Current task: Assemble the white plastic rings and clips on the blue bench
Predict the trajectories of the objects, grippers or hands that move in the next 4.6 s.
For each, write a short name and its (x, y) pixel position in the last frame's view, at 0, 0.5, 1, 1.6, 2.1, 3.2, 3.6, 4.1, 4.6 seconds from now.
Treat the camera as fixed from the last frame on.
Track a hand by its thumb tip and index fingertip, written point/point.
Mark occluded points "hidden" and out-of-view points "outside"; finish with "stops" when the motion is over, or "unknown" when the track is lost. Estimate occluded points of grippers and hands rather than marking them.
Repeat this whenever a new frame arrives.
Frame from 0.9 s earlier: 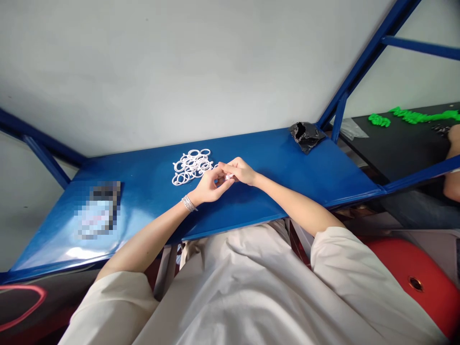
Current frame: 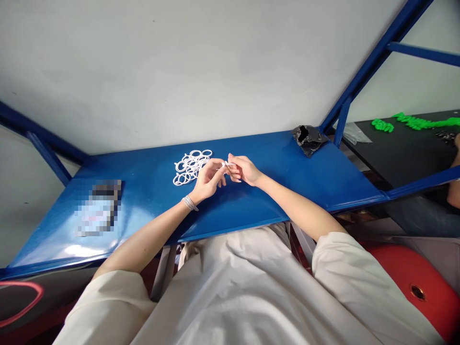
left hand: (225, 168)/(225, 165) (223, 166)/(223, 166) (222, 167)/(222, 166) (220, 162)/(222, 165) (221, 163)/(222, 165) (227, 170)/(225, 174) (224, 166)/(223, 175) stops
right hand: (225, 154)/(236, 168) (224, 162)/(231, 169) (218, 169)/(221, 172) (218, 167)/(224, 164) (220, 169)/(220, 166) (224, 173)/(230, 176) (219, 167)/(229, 167) (225, 157)/(227, 165) (225, 153)/(227, 163)

